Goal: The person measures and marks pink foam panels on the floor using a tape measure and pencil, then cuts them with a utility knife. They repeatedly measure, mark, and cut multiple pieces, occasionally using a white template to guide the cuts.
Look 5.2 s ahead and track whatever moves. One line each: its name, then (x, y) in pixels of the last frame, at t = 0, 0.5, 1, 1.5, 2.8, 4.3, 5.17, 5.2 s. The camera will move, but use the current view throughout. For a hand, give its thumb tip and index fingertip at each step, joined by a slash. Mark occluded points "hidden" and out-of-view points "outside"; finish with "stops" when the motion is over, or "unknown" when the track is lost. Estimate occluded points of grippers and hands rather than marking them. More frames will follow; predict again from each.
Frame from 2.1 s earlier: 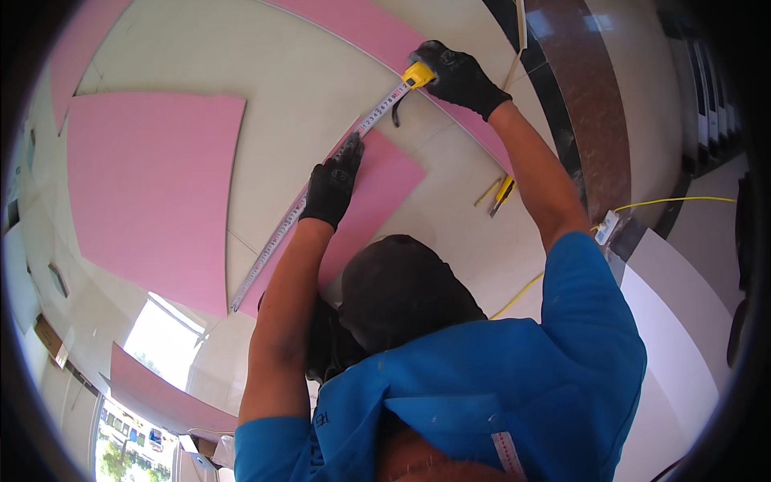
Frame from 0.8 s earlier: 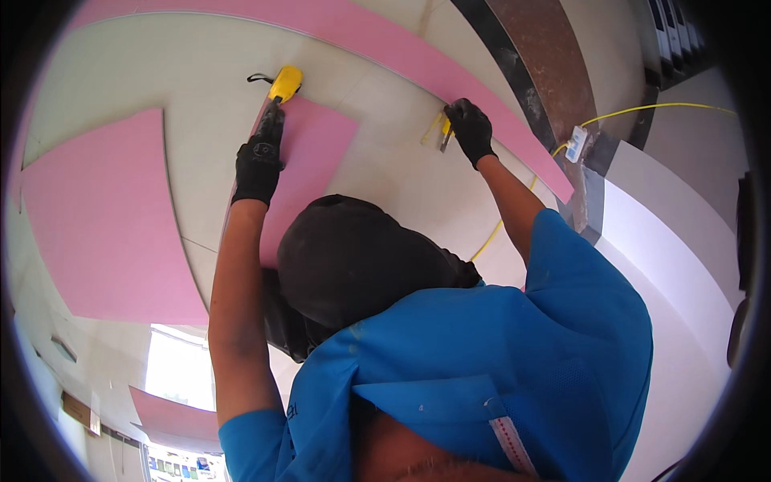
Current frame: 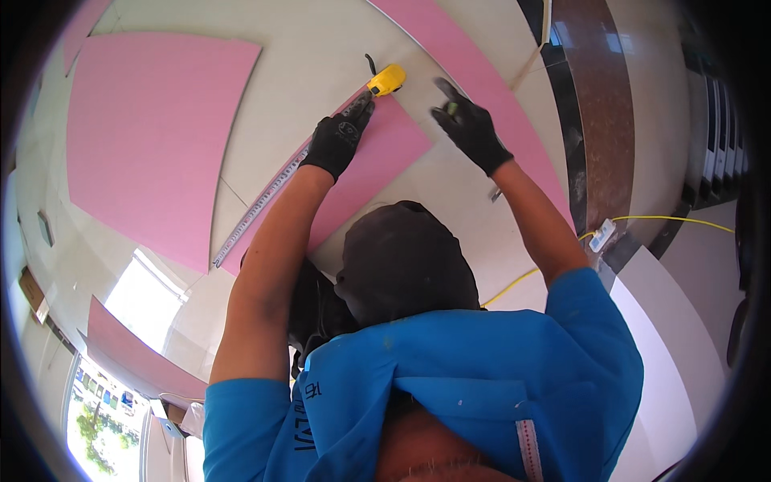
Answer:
yellow tape measure: (387, 81) (419, 62) (395, 73) (397, 82) (396, 82) (457, 139) (437, 128) (437, 128)
yellow pencil: (452, 108) (439, 69) (406, 60) (379, 53) (379, 48) (437, 119) (423, 98) (423, 98)
left hand: (347, 128)/(370, 105) (350, 126)/(373, 102) (352, 124)/(375, 104) (354, 125)/(375, 106) (354, 125)/(374, 104) (341, 188)/(338, 186) (382, 157)/(383, 154) (382, 157)/(381, 155)
right hand: (435, 116)/(440, 81) (439, 61)/(423, 44) (409, 70)/(399, 52) (370, 71)/(368, 61) (370, 66)/(367, 61) (437, 134)/(432, 110) (425, 124)/(419, 94) (423, 124)/(418, 94)

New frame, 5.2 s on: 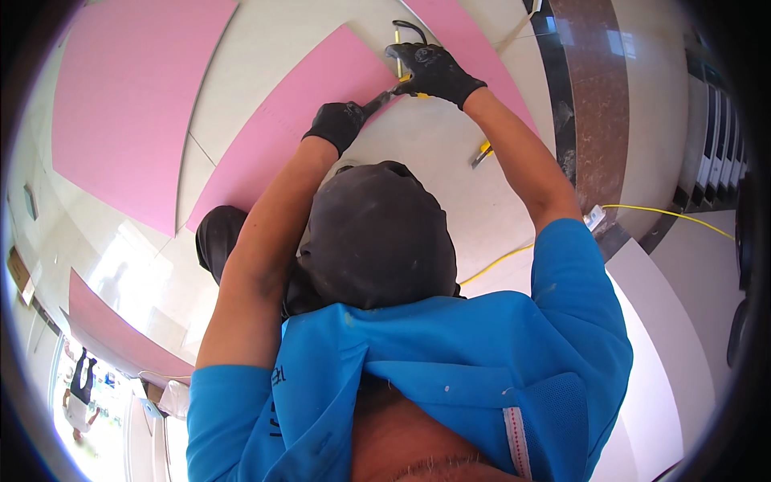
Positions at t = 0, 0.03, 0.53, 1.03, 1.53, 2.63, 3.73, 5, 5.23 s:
yellow tape measure: (413, 87) (413, 87) (407, 75) (413, 81) (414, 82) (409, 78) (250, 143) (189, 163) (185, 163)
yellow pencil: (398, 53) (397, 53) (396, 46) (387, 58) (395, 58) (396, 52) (370, 81) (445, 102) (442, 104)
long narrow pink foam strip: (449, 23) (449, 23) (449, 23) (449, 23) (449, 23) (449, 23) (449, 23) (323, 1) outside
left hand: (353, 116)/(355, 114) (354, 116)/(354, 115) (355, 116)/(358, 108) (357, 118)/(362, 107) (358, 117)/(365, 103) (356, 120)/(370, 96) (248, 172)/(235, 145) (175, 170)/(175, 141) (238, 72)/(259, 14)
right hand: (399, 82)/(395, 52) (398, 82)/(393, 51) (394, 59)/(383, 43) (386, 72)/(393, 65) (393, 73)/(397, 67) (409, 83)/(400, 59) (355, 111)/(361, 77) (406, 135)/(438, 97) (403, 137)/(438, 98)

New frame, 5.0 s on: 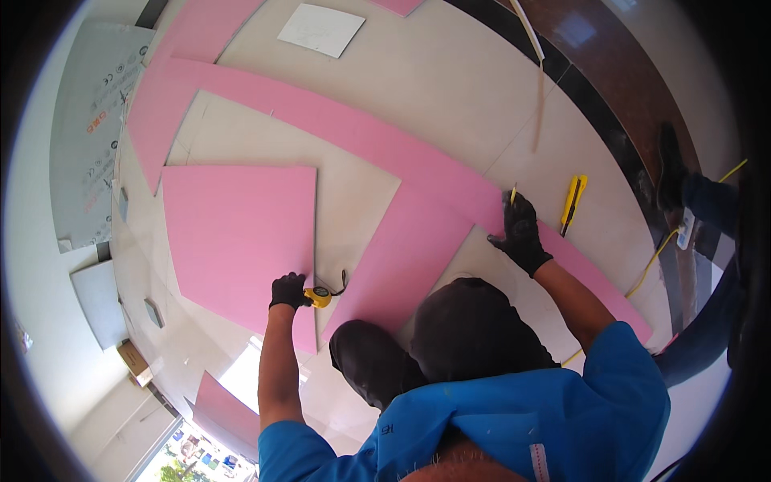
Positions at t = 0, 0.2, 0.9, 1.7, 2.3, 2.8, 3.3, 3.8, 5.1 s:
yellow pencil: (513, 194) (511, 197) (557, 115) (394, 9) (435, 82) (474, 180) (501, 193) (500, 212) (501, 202)
white rectangular template: (322, 29) (322, 29) (322, 29) (322, 29) (320, 30) (421, 209) (430, 212) stops
long narrow pink foam strip: (379, 143) (364, 138) (433, 88) (463, 124) stops
left hand: (307, 302)/(302, 279) (339, 222)/(335, 174) (350, 207)/(320, 159) unknown
right hand: (493, 236)/(506, 193) (491, 238)/(505, 194) (540, 155)/(547, 108) (361, 49)/(378, 12) (341, 39)/(361, 15) (460, 206)/(468, 197) (479, 215)/(488, 202) (482, 241)/(488, 228) (482, 210)/(488, 210)

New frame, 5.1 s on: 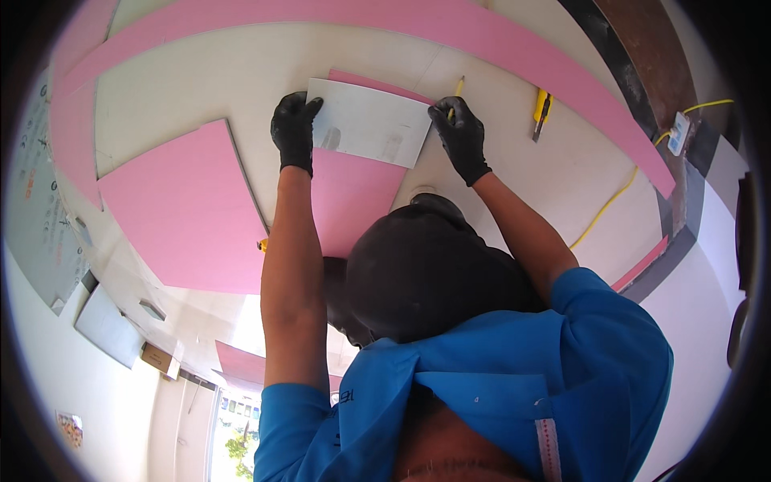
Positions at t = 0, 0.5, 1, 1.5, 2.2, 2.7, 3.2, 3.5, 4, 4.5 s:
yellow utility knife: (541, 113) (541, 113) (541, 113) (541, 113) (541, 113) (541, 113) (541, 113) (538, 100) (538, 109) (520, 81)
left hand: (320, 100)/(310, 96) (321, 96)/(311, 92) (321, 96)/(311, 93) (321, 96)/(312, 92) (323, 98)/(315, 96) (322, 98)/(312, 95) (407, 135)/(343, 94) stops
right hand: (433, 111)/(441, 109) (434, 110)/(443, 112) (435, 111)/(442, 113) (436, 110)/(443, 113) (437, 110)/(444, 112) (437, 110)/(443, 113) (444, 111)/(451, 109) (520, 101)/(545, 90) (528, 108)/(556, 100) (492, 94)/(506, 88)

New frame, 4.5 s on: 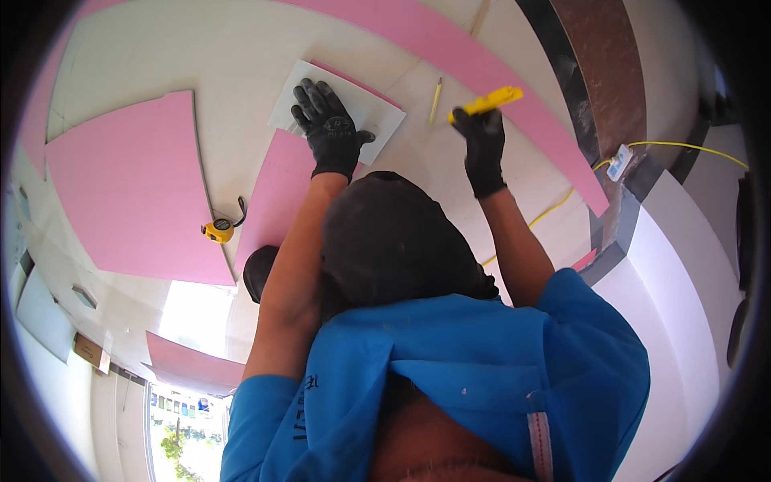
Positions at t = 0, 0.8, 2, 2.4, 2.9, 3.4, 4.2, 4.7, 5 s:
yellow utility knife: (487, 104) (431, 109) (452, 104) (328, 68) (341, 75) (496, 171) (333, 68) (379, 92) (517, 176)
right hand: (458, 111)/(471, 107) (441, 129)/(446, 113) (460, 111)/(455, 91) (336, 79)/(341, 67) (349, 85)/(357, 77) (493, 178)/(498, 163) (345, 79)/(350, 72) (391, 103)/(390, 96) (506, 173)/(509, 165)

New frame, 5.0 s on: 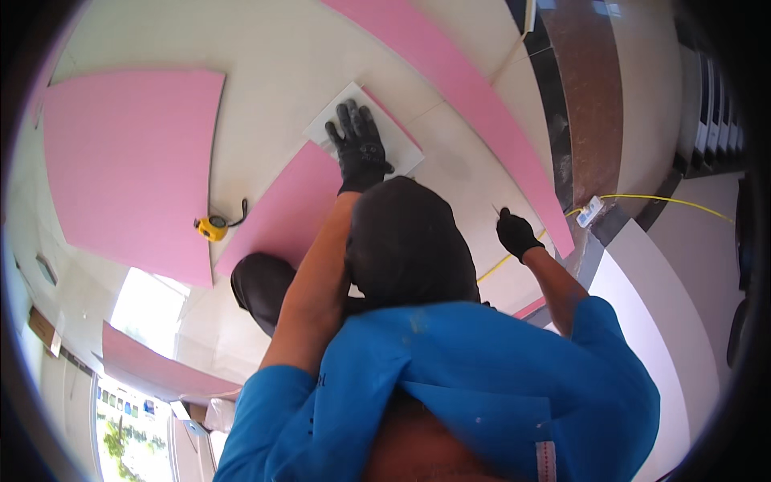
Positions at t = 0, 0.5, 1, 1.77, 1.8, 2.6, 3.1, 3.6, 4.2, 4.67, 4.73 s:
yellow utility knife: (500, 216) (375, 97) (491, 215) (385, 106) (390, 112) (425, 186) (489, 171) (473, 153) stops
white rectangular template: (364, 135) (367, 139) (367, 136) (366, 137) (367, 138) (395, 164) (490, 228) (499, 240) stops
rectangular pink foam panel: (296, 194) (296, 194) (296, 194) (296, 194) (296, 194) (296, 194) (296, 194) (315, 202) (316, 236) (309, 239) (309, 236)
left hand: (391, 163)/(361, 109) (390, 164)/(362, 108) (386, 161)/(360, 110) (385, 157)/(357, 105) (384, 155)/(357, 104) (354, 142)/(326, 105) (335, 196)/(309, 166) (294, 219)/(286, 200) (311, 238)/(285, 226) (296, 254)/(275, 237) (292, 254)/(274, 236)
right hand: (491, 213)/(494, 205) (373, 107)/(380, 100) (490, 221)/(489, 212) (385, 119)/(389, 115) (390, 124)/(393, 119) (418, 151)/(426, 154) (474, 162)/(488, 150) (390, 132)/(396, 109) (374, 120)/(370, 123) (376, 98)/(354, 99) (381, 97)/(362, 101)

